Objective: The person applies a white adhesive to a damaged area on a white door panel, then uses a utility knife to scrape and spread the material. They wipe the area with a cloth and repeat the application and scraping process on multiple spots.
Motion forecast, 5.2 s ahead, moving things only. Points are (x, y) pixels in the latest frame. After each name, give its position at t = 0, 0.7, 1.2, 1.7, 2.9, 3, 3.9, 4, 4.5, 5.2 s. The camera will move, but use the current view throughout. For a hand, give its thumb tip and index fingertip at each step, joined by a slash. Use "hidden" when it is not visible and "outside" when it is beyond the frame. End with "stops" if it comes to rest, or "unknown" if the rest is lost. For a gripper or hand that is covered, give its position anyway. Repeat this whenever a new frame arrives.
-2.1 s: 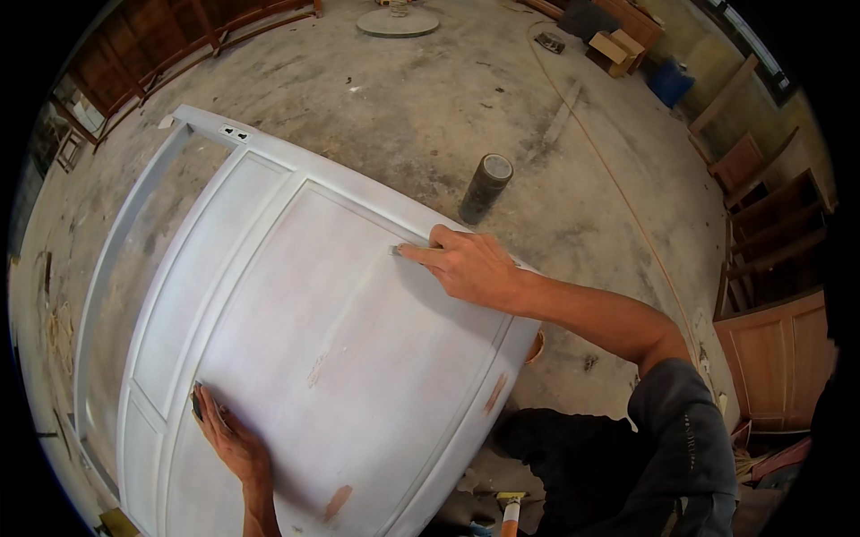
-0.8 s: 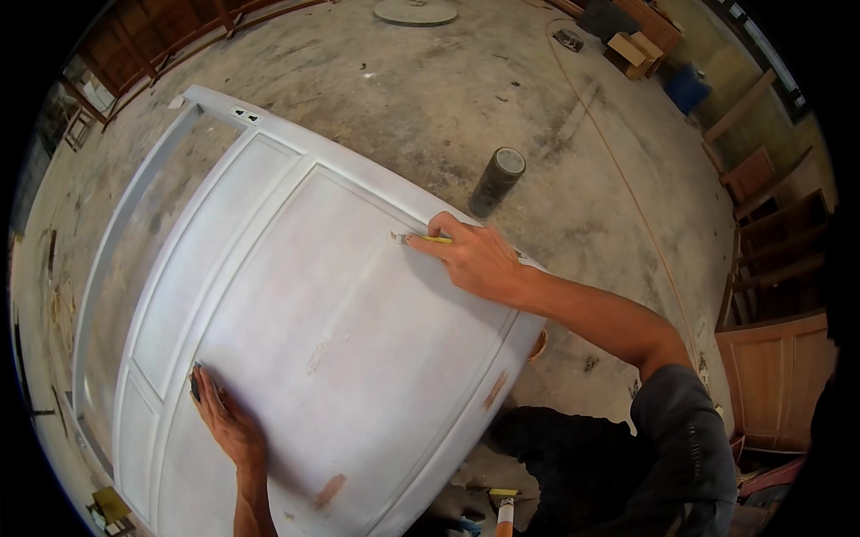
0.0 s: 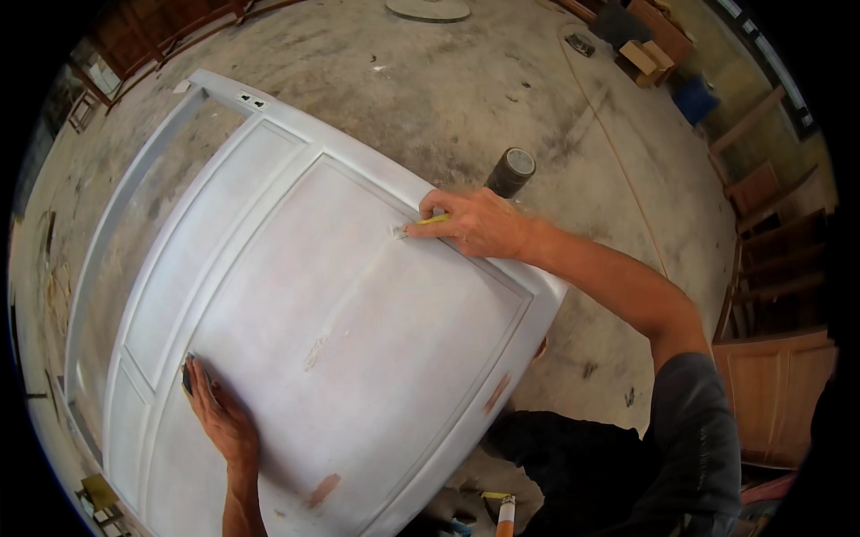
yellow utility knife: (429, 222) (433, 212) (424, 216) (423, 223) (416, 232) (431, 214) (423, 223) (408, 244) (425, 225) (405, 251)
right hand: (444, 226)/(410, 236) (449, 216)/(417, 226) (444, 221)/(408, 233) (441, 225)/(407, 239) (434, 234)/(398, 247) (448, 219)/(413, 229) (436, 234)/(399, 245) (432, 242)/(395, 255) (446, 228)/(405, 237) (423, 254)/(387, 268)

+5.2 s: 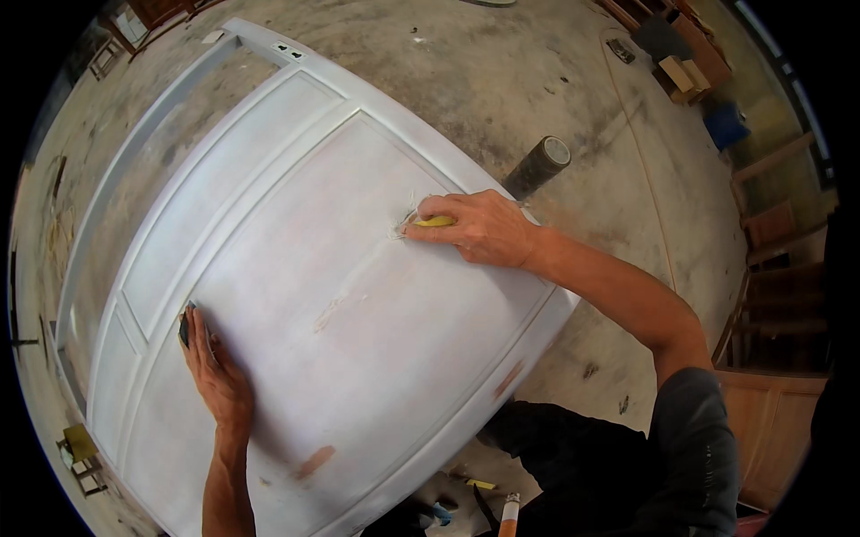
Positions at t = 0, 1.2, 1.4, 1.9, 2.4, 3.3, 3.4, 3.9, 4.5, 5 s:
yellow utility knife: (433, 222) (422, 227) (443, 205) (418, 232) (366, 372) (368, 516) outside outside outside outside
blue rectangular scraper: hidden (186, 327) (186, 328) (187, 328) (247, 360) (359, 474) (362, 497) (337, 525) (357, 528) (390, 533)
lit cigarette: (509, 517) (509, 517) (509, 517) (509, 517) (509, 517) outside outside (472, 392) outside outside
right hand: (450, 227)/(413, 236) (447, 233)/(401, 241) (458, 217)/(418, 226) (443, 234)/(404, 245) (372, 379)/(353, 373) outside outside (494, 471)/(474, 417) outside outside

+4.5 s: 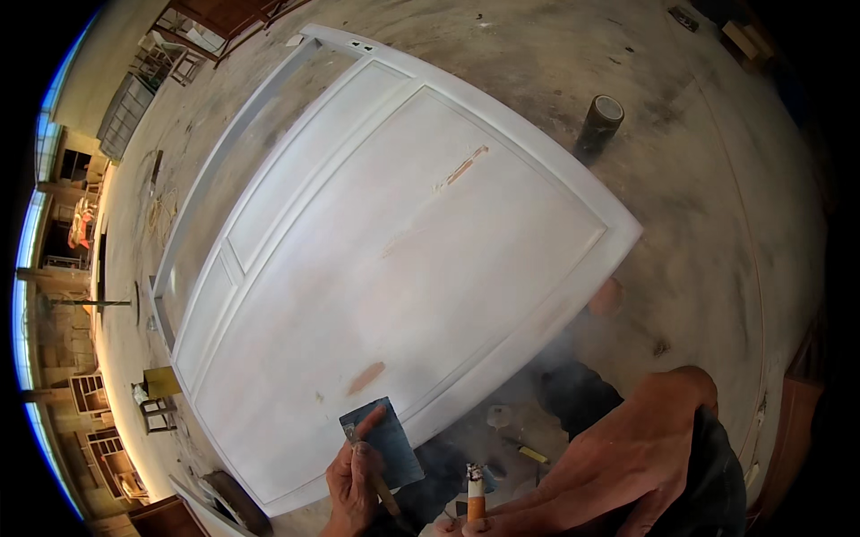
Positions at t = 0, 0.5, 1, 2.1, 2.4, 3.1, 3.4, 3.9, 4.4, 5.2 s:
yellow utility knife: (378, 481) (402, 496) (476, 477) (356, 304) (357, 298) (361, 301) (360, 304) (355, 308) (363, 291) (362, 289)
blue rectangular scraper: (383, 444) (410, 456) (498, 454) hidden hidden hidden hidden hidden hidden hidden
lit cigarette: (476, 498) (489, 519) (502, 504) stops
left hand: (355, 446)/(380, 450) (388, 457)/(414, 439) (486, 454)/(503, 420) (373, 295)/(384, 273) (370, 291)/(383, 266) (372, 297)/(386, 269) (371, 298)/(386, 271) (367, 304)/(382, 276) (372, 289)/(387, 260) (374, 285)/(389, 256)
right hand: outside/(469, 505) outside (511, 444)/(522, 453) (528, 373)/(514, 356) (526, 371)/(513, 350) (524, 368)/(509, 346) (526, 371)/(511, 349) stops

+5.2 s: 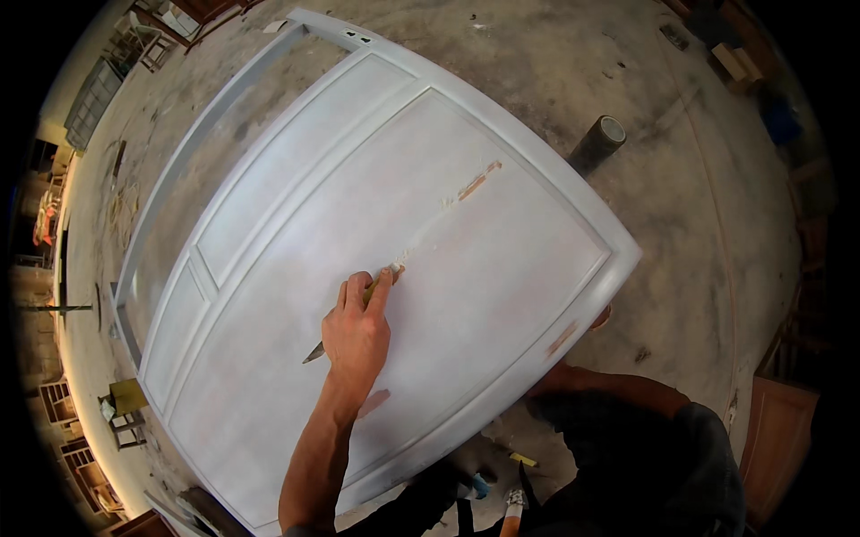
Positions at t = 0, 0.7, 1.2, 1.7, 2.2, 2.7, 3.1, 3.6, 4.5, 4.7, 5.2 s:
yellow utility knife: (356, 307) (347, 325) (349, 308) (346, 310) (343, 315) (343, 316) (354, 301) (354, 310) (360, 306) (370, 279) (364, 293)
left hand: (368, 302)/(386, 272) (359, 316)/(376, 290) (363, 302)/(380, 276) (362, 303)/(378, 278) (359, 307)/(373, 282) (358, 310)/(373, 286) (374, 293)/(389, 271) (372, 300)/(390, 275) (378, 293)/(396, 267) (389, 271)/(407, 247) (381, 285)/(398, 260)

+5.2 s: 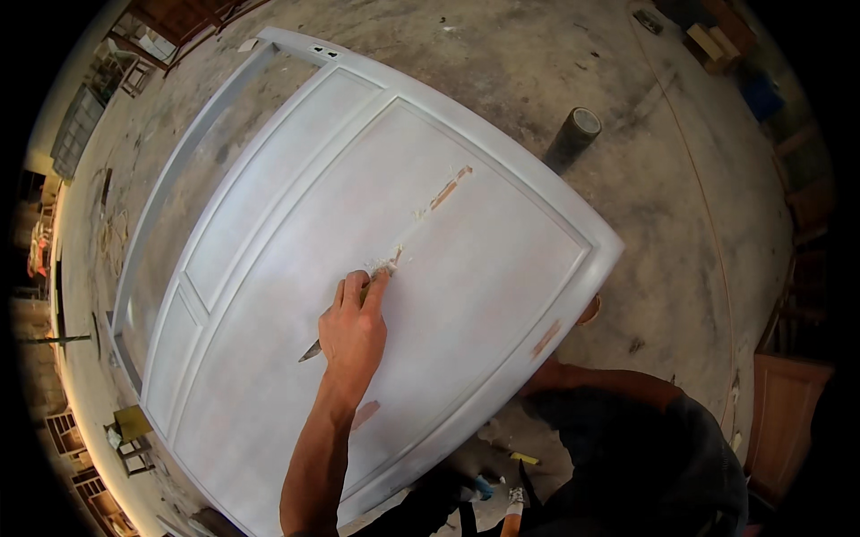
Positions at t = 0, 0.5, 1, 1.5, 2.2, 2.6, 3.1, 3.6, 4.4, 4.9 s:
yellow utility knife: (349, 307) (346, 315) (347, 303) (341, 320) (348, 297) (346, 312) (351, 290) (353, 288) (345, 304) (353, 276)
left hand: (366, 299)/(380, 273) (363, 303)/(379, 276) (363, 296)/(378, 268) (357, 309)/(370, 284) (366, 286)/(381, 264) (364, 299)/(378, 275) (369, 282)/(385, 257) (374, 275)/(387, 253) (369, 287)/(381, 267) (380, 266)/(391, 247)

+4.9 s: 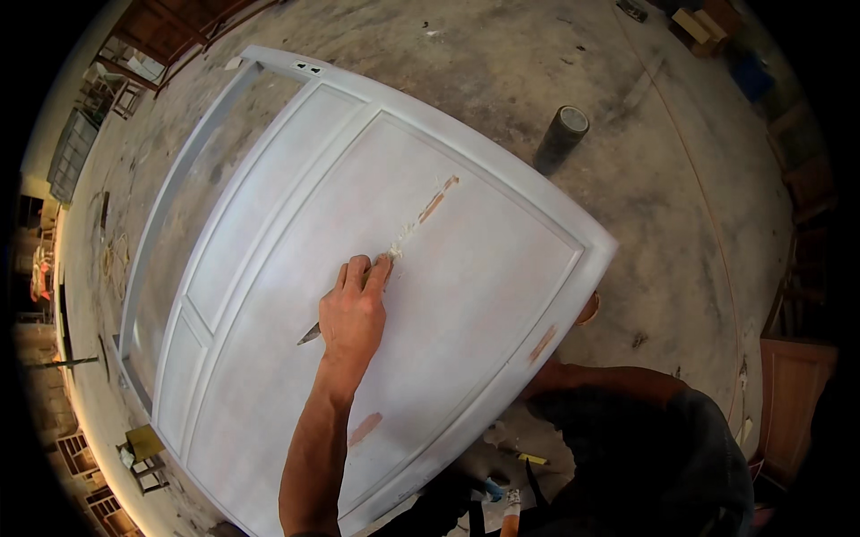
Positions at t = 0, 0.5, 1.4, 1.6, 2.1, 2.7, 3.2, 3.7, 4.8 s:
yellow utility knife: (348, 293) (351, 295) (357, 285) (354, 292) (357, 276) (365, 268) (365, 264) (361, 281) (331, 327)
left hand: (373, 280)/(382, 262) (370, 283)/(385, 259) (377, 274)/(393, 251) (375, 281)/(391, 259) (381, 265)/(393, 246) (385, 257)/(401, 236) (386, 252)/(401, 230) (383, 267)/(397, 246) (351, 306)/(359, 287)

